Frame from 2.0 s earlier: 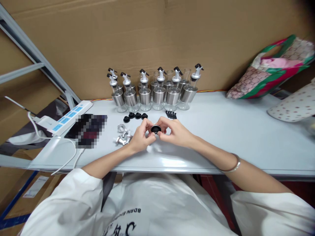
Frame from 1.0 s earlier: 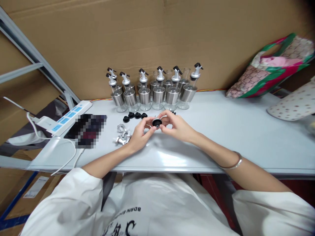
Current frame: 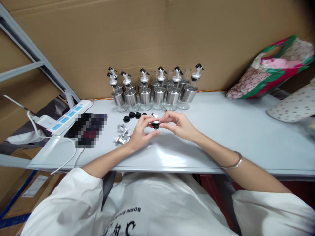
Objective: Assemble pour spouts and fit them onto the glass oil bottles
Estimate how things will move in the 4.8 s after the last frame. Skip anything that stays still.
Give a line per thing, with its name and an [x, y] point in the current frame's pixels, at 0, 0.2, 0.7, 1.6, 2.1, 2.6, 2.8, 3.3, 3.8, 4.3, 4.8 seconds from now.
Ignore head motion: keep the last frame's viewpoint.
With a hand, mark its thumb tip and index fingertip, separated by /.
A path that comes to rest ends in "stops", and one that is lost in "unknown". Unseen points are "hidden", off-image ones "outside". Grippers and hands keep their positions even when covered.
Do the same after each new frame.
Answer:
silver pour spout with black stopper: [156, 124] [155, 124] [155, 124] [154, 125] [155, 125] [155, 125] [154, 125] [155, 126] [158, 127] [160, 129] [161, 129]
black spout lever cap: [176, 116] [176, 116] [176, 116] [176, 116] [176, 116] [176, 116] [176, 116] [176, 116] [178, 118] [167, 114] [161, 120]
left hand: [159, 132]/[160, 120] [158, 131]/[160, 120] [156, 131]/[159, 122] [155, 132]/[158, 123] [157, 132]/[159, 122] [156, 132]/[159, 123] [155, 132]/[158, 124] [157, 132]/[158, 124] [161, 135]/[163, 125] [163, 138]/[167, 129] [163, 138]/[167, 130]
right hand: [158, 126]/[163, 124] [158, 126]/[162, 124] [158, 126]/[161, 125] [157, 128]/[160, 127] [158, 126]/[160, 126] [158, 125]/[160, 126] [173, 106]/[174, 112] [179, 117]/[180, 119] [182, 120]/[183, 121] [170, 120]/[171, 119] [167, 123]/[168, 123]

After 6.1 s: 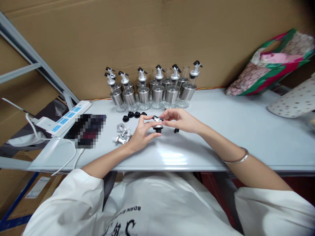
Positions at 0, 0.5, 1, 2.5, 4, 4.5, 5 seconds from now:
silver pour spout with black stopper: [158, 126] [160, 127] [161, 130] [165, 137] [168, 134] stops
black spout lever cap: [157, 118] [160, 120] [161, 122] [165, 127] [160, 128] stops
left hand: [160, 135]/[161, 125] [162, 138]/[164, 128] [162, 141]/[167, 130] [163, 147]/[169, 138] [158, 130]/[159, 128] [159, 131]/[159, 130] [161, 132]/[160, 127]
right hand: [160, 124]/[160, 121] [163, 121]/[165, 124] [165, 122]/[164, 123] [171, 130]/[162, 134] [158, 124]/[158, 134] [156, 122]/[158, 129] [157, 124]/[157, 126]

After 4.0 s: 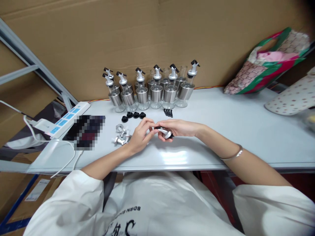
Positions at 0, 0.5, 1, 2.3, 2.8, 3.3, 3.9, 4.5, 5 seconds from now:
silver pour spout with black stopper: [167, 134] [167, 132] [167, 131] [162, 124] [160, 112] [162, 112] [165, 107] [164, 108] [167, 102]
black spout lever cap: [158, 128] [159, 128] [157, 128] [155, 122] [154, 107] [154, 108] [158, 102] [157, 104] [165, 94]
left hand: [157, 130]/[157, 128] [158, 131]/[157, 130] [159, 132]/[158, 127] [157, 128]/[153, 131] [132, 96]/[132, 94] unknown
right hand: [156, 124]/[157, 134] [155, 122]/[157, 129] [155, 124]/[156, 126] [159, 114]/[158, 122] [158, 116]/[156, 114] [160, 114]/[156, 113] [164, 107]/[160, 106] [162, 109]/[159, 108] [166, 106]/[162, 98]

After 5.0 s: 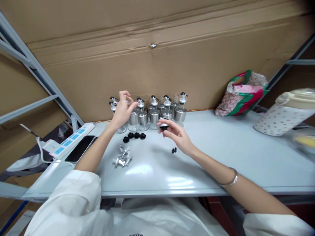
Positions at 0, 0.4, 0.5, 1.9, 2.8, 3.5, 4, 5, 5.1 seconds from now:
silver pour spout with black stopper: [163, 126] [166, 125] [166, 126] [163, 133] [163, 136] [162, 141] [121, 102] [126, 105] [126, 106]
black spout lever cap: [161, 119] [165, 118] [164, 119] [162, 122] [164, 127] [163, 132] [116, 96] [126, 102] [126, 102]
glass oil bottle with steel sleeve: [133, 118] [157, 148] [158, 150] [160, 155] [161, 157] [161, 159] [129, 118] [131, 121] [130, 121]
left hand: [137, 104]/[131, 97] [165, 141]/[156, 122] [167, 143]/[157, 125] [168, 147]/[161, 132] [170, 151]/[160, 137] [168, 151]/[161, 143] [129, 107]/[120, 100] [131, 114]/[126, 104] [131, 114]/[124, 102]
right hand: [162, 130]/[159, 123] [170, 132]/[164, 118] [171, 132]/[165, 119] [168, 141]/[166, 133] [171, 144]/[167, 138] [172, 151]/[164, 143] [172, 140]/[171, 129] [167, 140]/[162, 135] [167, 140]/[162, 135]

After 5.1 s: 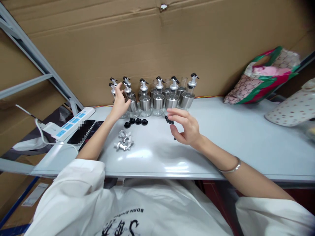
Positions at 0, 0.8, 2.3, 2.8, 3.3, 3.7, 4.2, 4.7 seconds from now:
silver pour spout body: [122, 135] [130, 122] [156, 134] [156, 136] [156, 137] [157, 138] [158, 139] [157, 141]
small black plug: hidden hidden [175, 138] [169, 135] [160, 130] [160, 131] [160, 133] [161, 136]
left hand: [132, 98]/[125, 84] [127, 121]/[132, 119] [159, 141]/[161, 137] [161, 146]/[161, 140] [162, 150]/[161, 141] [163, 149]/[161, 141] [161, 149]/[161, 143] [161, 152]/[162, 146]
right hand: [172, 125]/[167, 120] [173, 124]/[166, 121] [177, 137]/[173, 138] [173, 135]/[170, 136] [161, 132]/[159, 132] [160, 131]/[157, 131] [161, 135]/[156, 134] [162, 138]/[153, 135]

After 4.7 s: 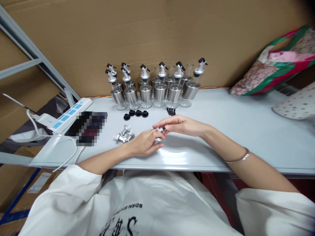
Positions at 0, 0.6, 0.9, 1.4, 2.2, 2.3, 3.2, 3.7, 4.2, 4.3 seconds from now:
silver pour spout body: [159, 134] [161, 135] [161, 132] [172, 119] [160, 116] [160, 117] [159, 120] [160, 117] [162, 121] [162, 122]
black ribbed stopper: [127, 117] [127, 117] [127, 117] [127, 117] [140, 112] [144, 114] [153, 120] [155, 118] [156, 122] [156, 123]
left hand: [162, 145]/[163, 139] [165, 148]/[165, 138] [165, 146]/[165, 135] [127, 110]/[126, 106] [137, 112]/[134, 113] [143, 112]/[137, 115] [151, 121]/[145, 123] [151, 120]/[148, 117] [153, 123]/[153, 121] [153, 124]/[153, 121]
right hand: [164, 130]/[154, 127] [166, 131]/[160, 130] [163, 130]/[159, 129] [164, 109]/[166, 115] [163, 116]/[164, 114] [163, 117]/[164, 114] [163, 121]/[165, 116] [165, 119]/[165, 114] [166, 124]/[166, 119] [165, 124]/[165, 120]

